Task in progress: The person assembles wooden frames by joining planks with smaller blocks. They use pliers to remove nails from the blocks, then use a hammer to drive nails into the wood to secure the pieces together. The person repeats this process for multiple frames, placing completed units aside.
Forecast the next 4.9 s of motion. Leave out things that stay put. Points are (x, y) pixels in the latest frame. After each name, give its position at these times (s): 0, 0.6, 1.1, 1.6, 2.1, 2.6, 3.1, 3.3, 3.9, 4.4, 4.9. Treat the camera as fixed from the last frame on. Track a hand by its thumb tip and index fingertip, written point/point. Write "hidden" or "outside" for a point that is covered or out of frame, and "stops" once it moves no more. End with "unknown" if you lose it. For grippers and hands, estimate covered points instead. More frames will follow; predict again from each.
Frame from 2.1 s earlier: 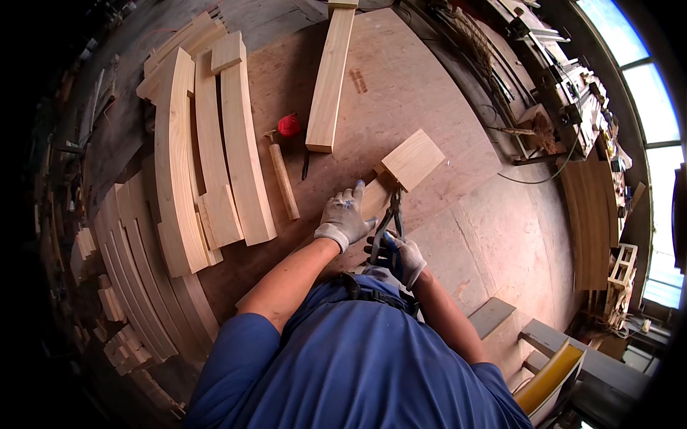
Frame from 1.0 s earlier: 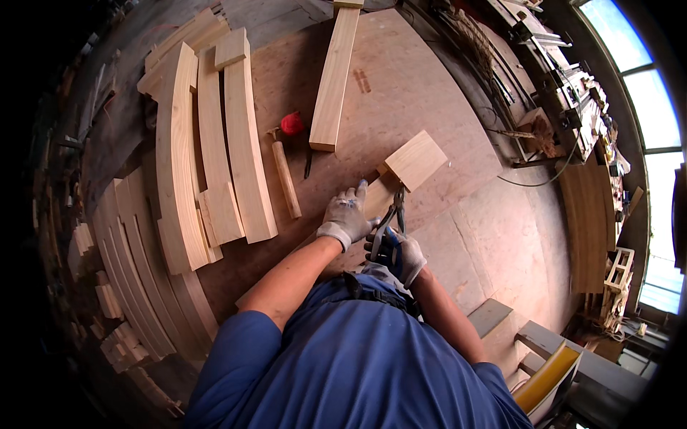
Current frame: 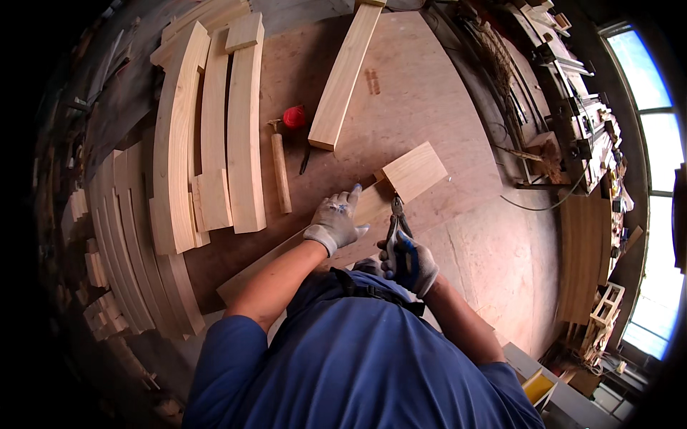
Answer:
black pliers: (398, 225) (424, 237) (417, 253) (433, 257) (412, 245) (407, 240) (408, 247) (403, 245) (388, 232) (393, 232) (421, 241)
left hand: (366, 226)/(354, 186) (364, 226)/(353, 185) (367, 224)/(358, 183) (398, 192)/(389, 189) (397, 197)/(391, 193) (372, 171)/(372, 163) (396, 203)/(389, 195) (395, 201)/(391, 196) (380, 188)/(379, 178) (370, 215)/(359, 185) (373, 223)/(358, 182)
right hand: (400, 231)/(380, 244) (433, 244)/(428, 262) (420, 265)/(407, 275) (427, 266)/(418, 267) (405, 260)/(400, 259) (401, 257)/(395, 252) (402, 260)/(396, 259) (399, 259)/(392, 258) (382, 240)/(368, 244) (392, 234)/(371, 244) (433, 243)/(425, 266)

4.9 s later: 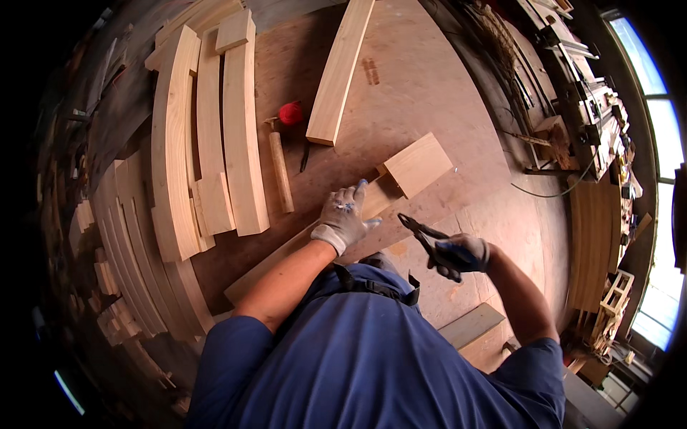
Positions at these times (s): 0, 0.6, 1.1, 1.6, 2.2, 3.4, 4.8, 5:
black pliers: (426, 237) (412, 243) (387, 212) (386, 210) (382, 213) (406, 212) (431, 249) (430, 256)
left hand: (377, 218)/(360, 178) (377, 218)/(362, 178) (374, 216)/(363, 179) (360, 230)/(353, 184) (360, 228)/(352, 185) (360, 231)/(351, 188) (391, 221)/(398, 182) (382, 222)/(393, 188)
right hand: (438, 239)/(431, 262) (414, 258)/(406, 262) (384, 222)/(370, 232) (382, 221)/(368, 231) (378, 220)/(363, 229) (407, 217)/(399, 238) (424, 258)/(418, 264) (422, 266)/(416, 272)

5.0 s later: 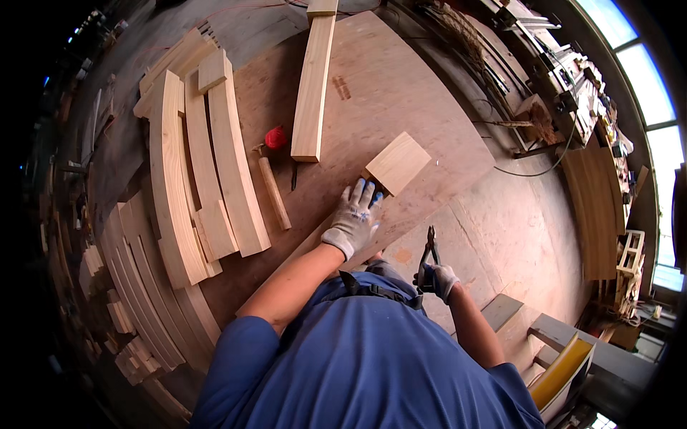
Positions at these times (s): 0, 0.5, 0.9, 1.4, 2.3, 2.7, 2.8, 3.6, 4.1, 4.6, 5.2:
black pliers: (430, 252) (437, 295) (427, 286) (427, 282) (427, 282) (426, 281) (426, 283) (458, 252) (455, 208) (450, 197) (452, 194)
wooden plank with end block: (336, 225) (335, 228) (343, 239) (344, 239) (343, 238) (341, 236) (341, 232) (338, 221) (340, 242) (339, 242) (354, 235)
left hand: (376, 225)/(381, 191) (344, 248)/(325, 207) (352, 260)/(344, 222) (353, 259)/(345, 222) (354, 259)/(345, 222) (352, 257)/(342, 219) (351, 255)/(340, 215) (349, 239)/(326, 200) (348, 255)/(334, 225) (347, 256)/(334, 225) (382, 196)/(362, 186)
right hand: (424, 263)/(420, 270) (428, 304)/(430, 309) (421, 301)/(424, 307) (420, 296)/(425, 303) (419, 296)/(424, 303) (418, 296)/(421, 304) (417, 298)/(420, 306) (452, 262)/(449, 270) (458, 228)/(458, 229) (461, 214)/(460, 212) (472, 204)/(471, 201)

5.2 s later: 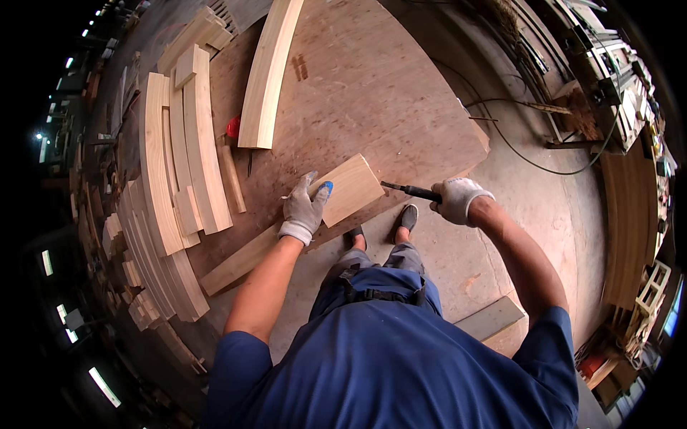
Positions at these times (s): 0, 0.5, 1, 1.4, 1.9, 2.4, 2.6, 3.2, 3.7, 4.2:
black pliers: (412, 191) (415, 181) (414, 194) (393, 220) (413, 193) (410, 178) (408, 172) (408, 176) (407, 205) (403, 221)
right hand: (435, 206)/(439, 201) (441, 188)/(438, 186) (424, 206)/(436, 216) (394, 231)/(380, 241) (416, 216)/(420, 218) (434, 187)/(435, 182) (438, 179)/(436, 174) (429, 189)/(434, 187) (412, 217)/(413, 236) (409, 229)/(400, 242)

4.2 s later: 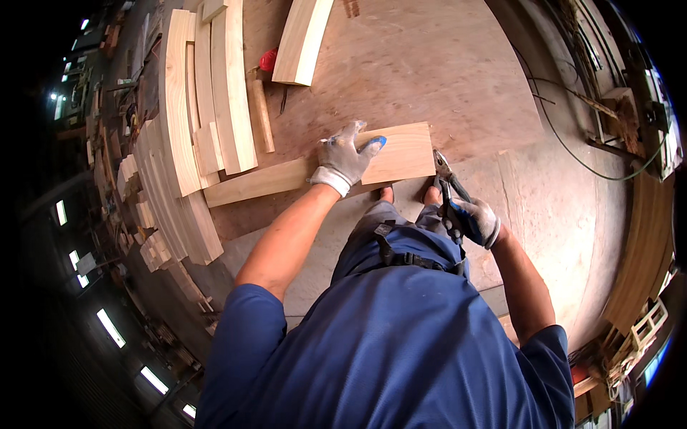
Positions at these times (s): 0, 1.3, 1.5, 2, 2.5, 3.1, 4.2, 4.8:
black pliers: (450, 187) (477, 152) (476, 148) (478, 132) (474, 134) (463, 156) (489, 142) (440, 105)
left hand: (379, 141)/(361, 126) (375, 142)/(360, 126) (372, 141)/(360, 126) (372, 142)/(359, 126) (375, 143)/(361, 127) (377, 143)/(362, 127) (379, 135)/(363, 122) (393, 137)/(372, 114)
right hand: (455, 197)/(442, 208) (472, 178)/(475, 174) (476, 175)/(480, 170) (487, 151)/(488, 145) (486, 156)/(484, 150) (462, 176)/(452, 194) (476, 137)/(473, 150) (463, 123)/(478, 115)

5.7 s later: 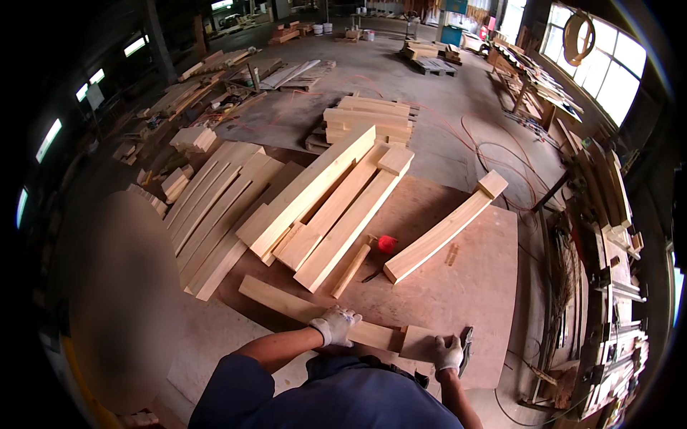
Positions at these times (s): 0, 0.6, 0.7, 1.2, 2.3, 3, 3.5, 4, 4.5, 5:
wooden plank with end block: (343, 327) (347, 327) (347, 328) (348, 328) (361, 331) (410, 256) (423, 257) stops
small red cup: (386, 245) (386, 245) (386, 245) (386, 245) (386, 245) (386, 245) (386, 245) (388, 247) (358, 277) (335, 283)
left hand: (350, 344)/(356, 320) (365, 344)/(363, 316) (365, 345)/(363, 315) (362, 346)/(360, 314) (331, 354)/(322, 331) (414, 277)/(405, 260) (425, 274)/(409, 253) (381, 251)/(388, 240) (356, 291)/(363, 283) (381, 285)/(377, 261)
right hand: (438, 338)/(445, 340) (447, 319)/(451, 327) (449, 320)/(451, 328) (448, 320)/(448, 326) (449, 308)/(457, 311) (383, 333)/(386, 330) (376, 321)/(380, 319) (387, 326)/(393, 327) (387, 328)/(392, 329) (391, 321)/(387, 325)

